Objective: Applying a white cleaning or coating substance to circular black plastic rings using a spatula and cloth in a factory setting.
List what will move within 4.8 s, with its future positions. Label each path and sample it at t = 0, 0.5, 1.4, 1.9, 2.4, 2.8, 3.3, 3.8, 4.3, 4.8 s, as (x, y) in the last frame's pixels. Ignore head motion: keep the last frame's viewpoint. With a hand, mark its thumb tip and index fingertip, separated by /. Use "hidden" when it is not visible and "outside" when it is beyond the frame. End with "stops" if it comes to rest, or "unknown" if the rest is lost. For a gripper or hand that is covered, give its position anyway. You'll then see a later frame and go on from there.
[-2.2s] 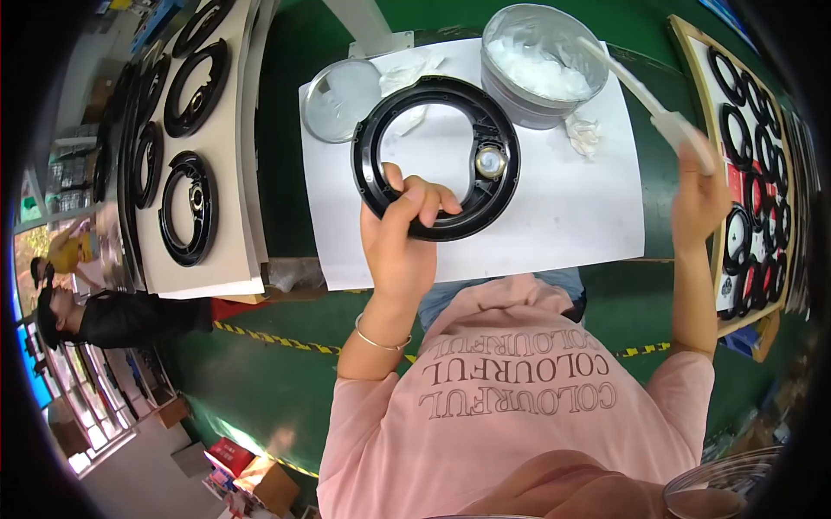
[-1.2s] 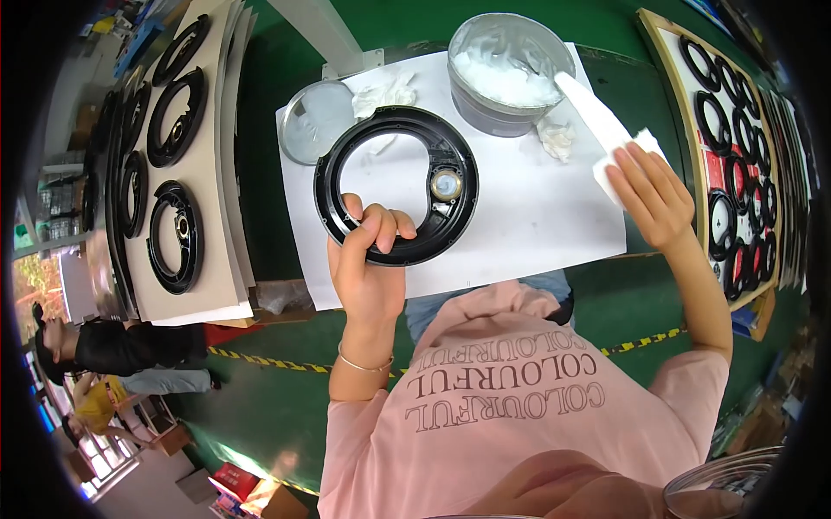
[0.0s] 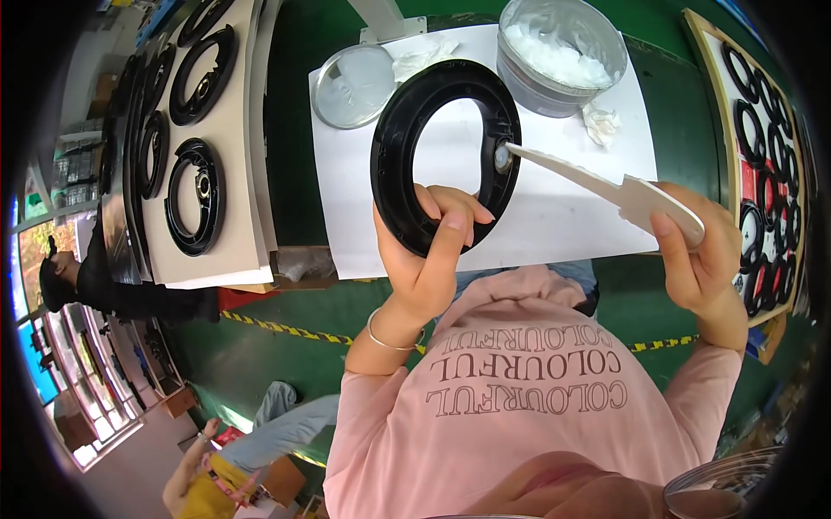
white plastic spatula: (618, 195) (606, 205) (589, 217) (589, 219) (592, 219) (590, 225) (604, 208) (605, 196) (605, 172) (642, 128)
left hand: (459, 211)/(432, 215) (460, 208)/(437, 209) (441, 193)/(419, 191) (444, 192)/(421, 190) unknown
right hand: (660, 213)/(658, 187) (652, 233)/(638, 211) (647, 256)/(630, 235) (645, 264)/(631, 234) (638, 267)/(629, 243) (640, 270)/(628, 244) (645, 237)/(633, 211) (644, 209)/(635, 180) (643, 171)/(624, 153) (656, 169)/(649, 154)

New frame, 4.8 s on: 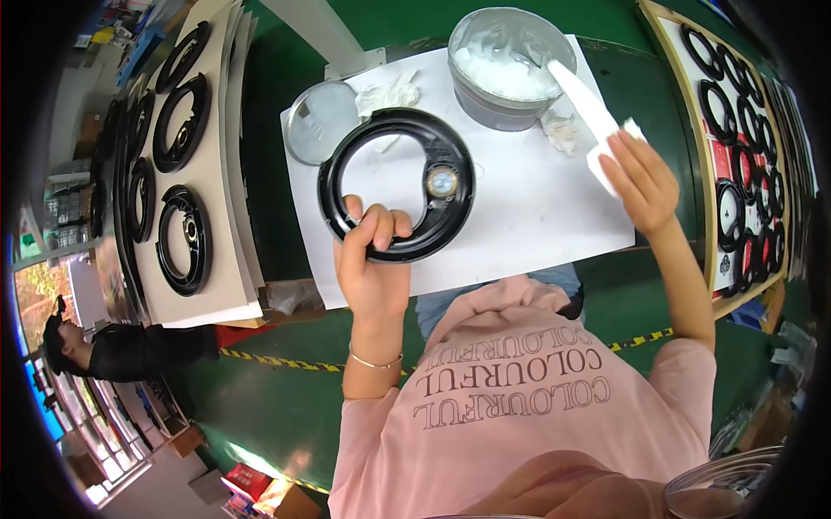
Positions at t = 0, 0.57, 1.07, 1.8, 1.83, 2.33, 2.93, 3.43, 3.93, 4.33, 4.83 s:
black plastic ring: (396, 186) (389, 188) (381, 195) (398, 186) (397, 186) (406, 183) (420, 181) (425, 179) (420, 182) (410, 191) (470, 232)
white plastic spatula: (601, 127) (624, 118) (593, 73) (657, 78) (656, 75) (639, 131) (597, 162) (596, 169) (600, 156) (556, 24) (543, 26)
left hand: (367, 219)/(357, 213) (360, 221)/(351, 219) (353, 229)/(343, 224) (371, 226)/(362, 221) (369, 228)/(361, 223) (385, 226)/(374, 215) (407, 223)/(392, 214) (415, 222)/(398, 214) (412, 226)/(394, 215) (398, 230)/(384, 223) (450, 250)/(442, 236)
right hand: (620, 166)/(610, 152) (661, 133)/(651, 115) (628, 107)/(615, 90) (696, 102)/(689, 83) (692, 93)/(685, 75) (679, 108)/(661, 85) (641, 136)/(629, 112) (641, 141)/(627, 119) (648, 130)/(634, 106) outside (518, 60)/outside

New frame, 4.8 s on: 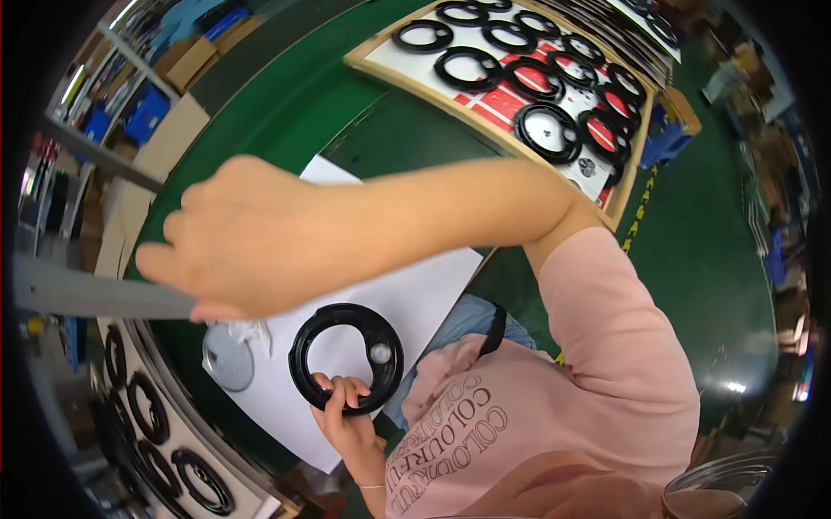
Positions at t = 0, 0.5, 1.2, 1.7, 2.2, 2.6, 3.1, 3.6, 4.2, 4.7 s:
black plastic ring: (345, 359) (371, 303) (410, 238) stops
printed sheet with numbers and playing cards: hidden hidden hidden hidden hidden (440, 8) (500, 90) (521, 82) outside (466, 31)
left hand: (337, 382)/(326, 378) (355, 331)/(345, 323) (400, 250)/(390, 244) (400, 262)/(365, 236) (519, 222)/(419, 120) (443, 67)/(448, 42) (461, 157)/(464, 138) (476, 126)/(470, 106) (456, 70)/(402, 59) (483, 97)/(479, 92)
right hand: (219, 296)/(200, 250) (490, 206)/(484, 198) unknown

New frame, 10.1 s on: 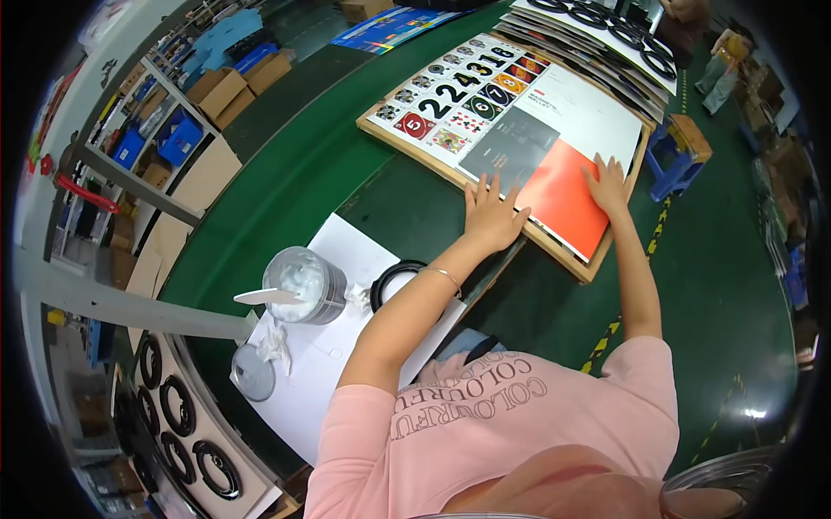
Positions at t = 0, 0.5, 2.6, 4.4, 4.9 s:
white, gray and orange printed sheet: (558, 149) (563, 153) (549, 130) stops
left hand: (525, 213)/(514, 180) (527, 229)/(517, 198) (323, 444)/(304, 430) (235, 499)/(221, 498) (218, 498)/(202, 493)
right hand: (579, 172)/(599, 155) (579, 181)/(600, 165) (289, 92)/(287, 77) unknown

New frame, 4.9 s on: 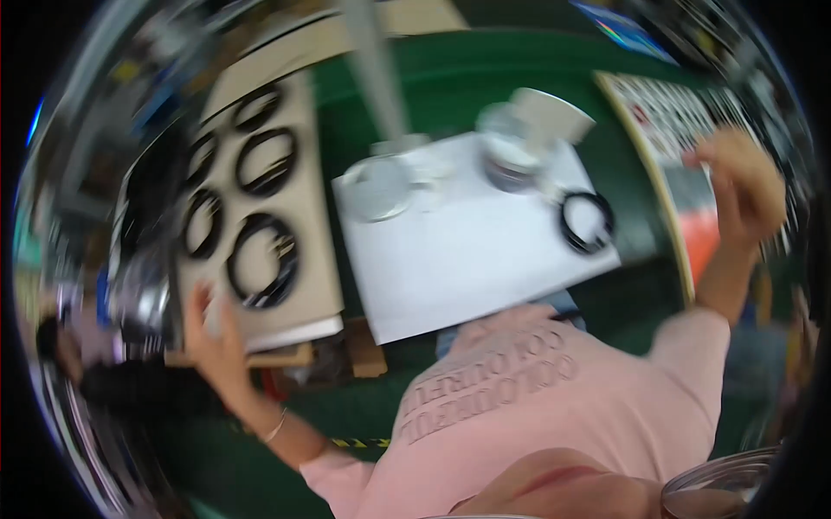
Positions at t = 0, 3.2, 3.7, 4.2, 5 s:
white plastic spatula: (548, 118) (548, 118) (561, 116) (553, 124) (579, 118)
black plastic ring: (262, 261) (452, 185) (465, 238) (473, 240) (476, 255)
left hand: (228, 288)/(210, 269) (397, 253)/(392, 234) (406, 271)/(421, 251) (457, 271)/(454, 258) (481, 300)/(458, 245)
right hand: (719, 170)/(715, 152) (629, 95)/(606, 83) (579, 145)/(574, 112) (554, 122)/(554, 96) (581, 95)/(579, 72)

